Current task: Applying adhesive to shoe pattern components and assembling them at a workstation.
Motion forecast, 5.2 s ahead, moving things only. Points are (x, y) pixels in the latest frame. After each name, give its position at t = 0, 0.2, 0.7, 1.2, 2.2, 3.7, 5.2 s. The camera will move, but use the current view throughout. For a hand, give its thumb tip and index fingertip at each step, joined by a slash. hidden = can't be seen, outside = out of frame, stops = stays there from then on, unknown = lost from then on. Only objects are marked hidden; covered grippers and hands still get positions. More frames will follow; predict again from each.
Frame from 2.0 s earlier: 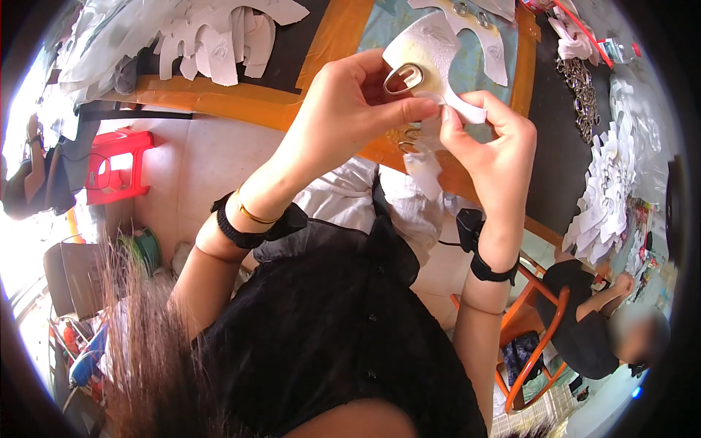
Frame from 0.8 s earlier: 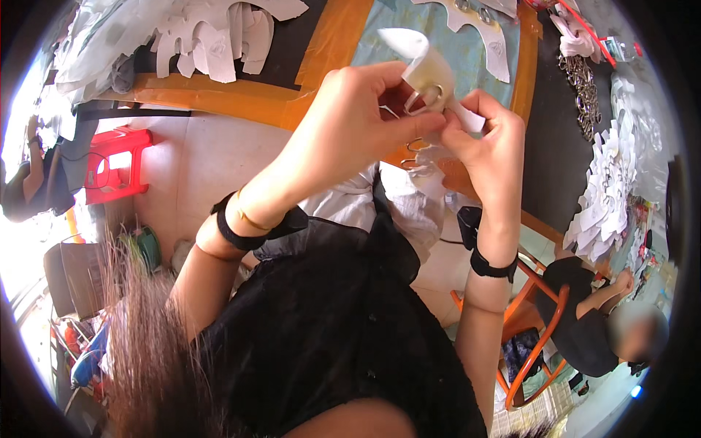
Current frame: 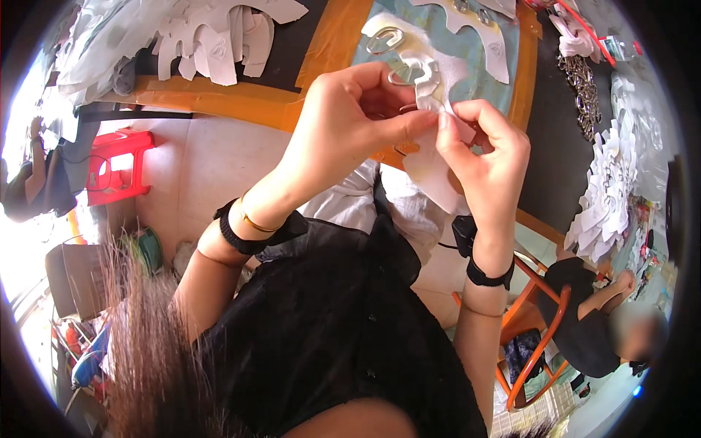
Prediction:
white shoe upper piece with metal rings: (434, 101) (437, 119) (438, 100) (430, 116) (439, 162) (419, 127) (415, 123)
left hand: (423, 121)/(413, 107) (424, 122)/(424, 115) (420, 113)/(419, 111) (415, 105)/(417, 110) (427, 114)/(435, 98) (413, 84)/(416, 80) (424, 70)/(425, 59)
right hand: (442, 116)/(451, 114) (442, 127)/(448, 139) (440, 121)/(451, 135) (495, 92)/(442, 98) (447, 114)/(438, 126) (425, 91)/(440, 89) (452, 82)/(462, 80)

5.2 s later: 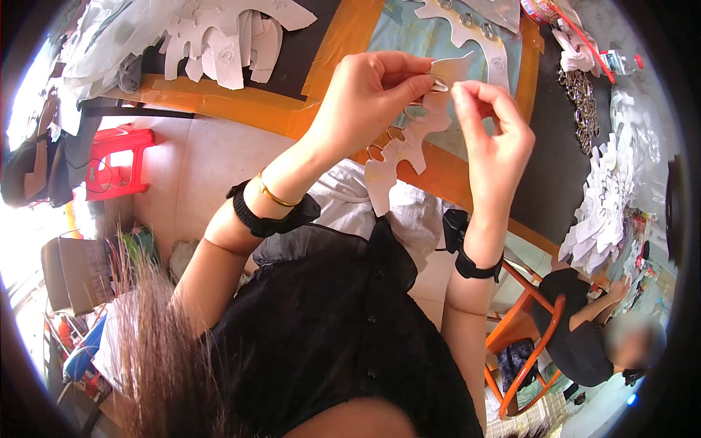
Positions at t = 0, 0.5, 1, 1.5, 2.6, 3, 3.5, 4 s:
white shoe upper piece with metal rings: (416, 134) (413, 135) (412, 141) (411, 151) (420, 163) (449, 148) (446, 186) (425, 171)
left hand: (427, 81)/(428, 70) (425, 89)/(431, 73) (429, 97)/(428, 83) (428, 114)/(431, 102) (436, 125)/(427, 125) (428, 137)/(428, 124) (411, 170)/(435, 157) (421, 145)/(421, 134)
right hand: (454, 95)/(463, 93) (444, 101)/(457, 96) (445, 101)/(458, 89) (452, 117)/(461, 115) (451, 122)/(462, 115) (455, 140)/(458, 132) (442, 155)/(438, 133) (450, 143)/(446, 125)

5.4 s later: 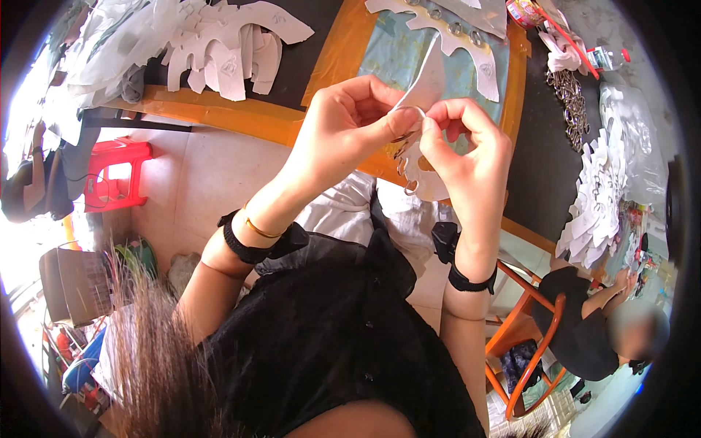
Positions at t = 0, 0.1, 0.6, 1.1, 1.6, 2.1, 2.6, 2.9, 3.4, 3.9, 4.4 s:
white shoe upper piece with metal rings: (416, 137) (414, 137) (417, 144) (420, 149) (412, 145) (415, 158) (415, 161) (411, 143) (419, 142) (429, 102) (415, 82)
left hand: (413, 117)/(409, 110) (410, 114)/(406, 110) (412, 119)/(412, 113) (415, 123)/(411, 123) (404, 126)/(399, 129) (408, 135)/(400, 131) (392, 147)/(389, 143) (393, 138)/(390, 139) (400, 149)/(409, 151) (407, 98)/(413, 100) (400, 99)/(403, 104)
right hand: (424, 128)/(438, 123) (417, 126)/(432, 123) (427, 126)/(439, 128) (431, 119)/(437, 122) (415, 133)/(431, 121) (421, 136)/(409, 129) (428, 144)/(394, 141) (417, 139)/(401, 136) (429, 145)/(404, 139) (479, 88)/(498, 77) (420, 113)/(435, 108)

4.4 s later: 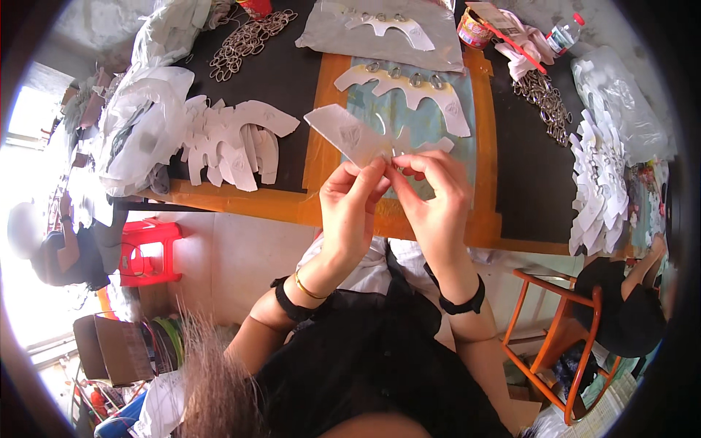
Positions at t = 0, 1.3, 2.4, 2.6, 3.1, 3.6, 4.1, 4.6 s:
white shoe upper piece with metal rings: (383, 148) (395, 170) (401, 165) (407, 156) (407, 152) (414, 155) (420, 169) (420, 168)
left hand: (375, 166)/(378, 170) (388, 167)/(384, 174) (394, 165)/(387, 171) (395, 164)/(388, 168) (398, 169)/(393, 158) (393, 159)/(393, 154) (409, 179)/(400, 179) (400, 177)/(396, 172)
right hand: (395, 172)/(404, 166) (415, 166)/(413, 170) (411, 176)/(413, 184) (409, 175)/(414, 180) (412, 166)/(423, 136) (413, 175)/(415, 167) (411, 178)/(423, 182) (412, 184)/(421, 183)

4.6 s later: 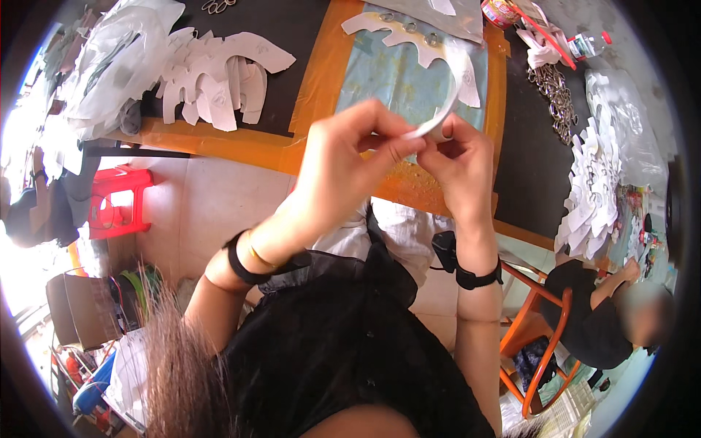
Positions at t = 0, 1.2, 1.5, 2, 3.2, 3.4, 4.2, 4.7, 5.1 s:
white shoe upper piece with metal rings: (429, 129) (412, 130) (416, 137) (416, 135) (427, 186) (427, 168) (408, 175) (417, 181) (422, 129)
left hand: (407, 133)/(403, 128) (398, 122)/(385, 115) (405, 130)/(394, 122) (403, 119)/(389, 116) (410, 125)/(415, 127) (406, 118)/(406, 116) (399, 130)/(394, 129) (402, 111)/(408, 126) (401, 116)/(394, 117)
right hand: (415, 145)/(425, 146) (421, 123)/(429, 121) (416, 133)/(422, 125) (431, 113)/(436, 116) (429, 130)/(421, 125) (434, 129)/(424, 134) (418, 123)/(403, 128) (468, 111)/(409, 120) (433, 128)/(430, 125)

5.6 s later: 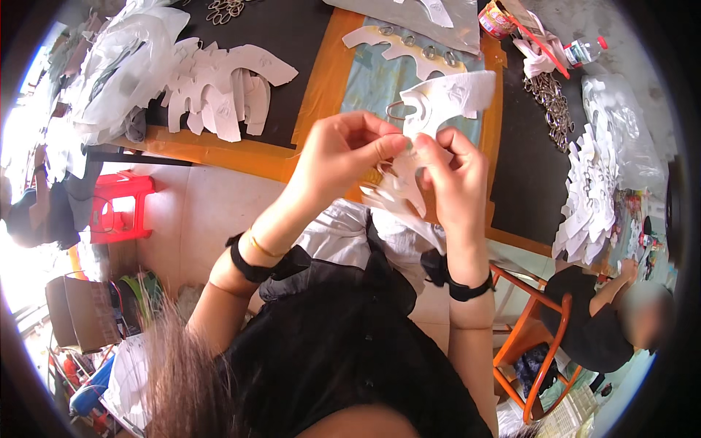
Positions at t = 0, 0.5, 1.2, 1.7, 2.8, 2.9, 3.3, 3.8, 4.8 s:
white shoe upper piece with metal rings: (412, 155) (421, 146) (409, 159) (394, 153) (416, 181) (416, 178) (406, 182) (410, 154) (387, 159)
left hand: (403, 144)/(396, 142) (408, 134)/(397, 131) (398, 140)/(399, 122) (411, 163)/(413, 150) (401, 172)/(423, 155) (396, 169)/(422, 152) (396, 165)/(411, 155) (422, 174)/(417, 122) (395, 180)/(395, 149)
right hand: (423, 137)/(422, 153) (423, 162)/(431, 137) (442, 163)/(434, 150) (433, 163)/(429, 151) (437, 143)/(413, 132) (441, 150)/(411, 135) (461, 166)/(431, 147) (452, 136)/(446, 134) (411, 189)/(412, 164)

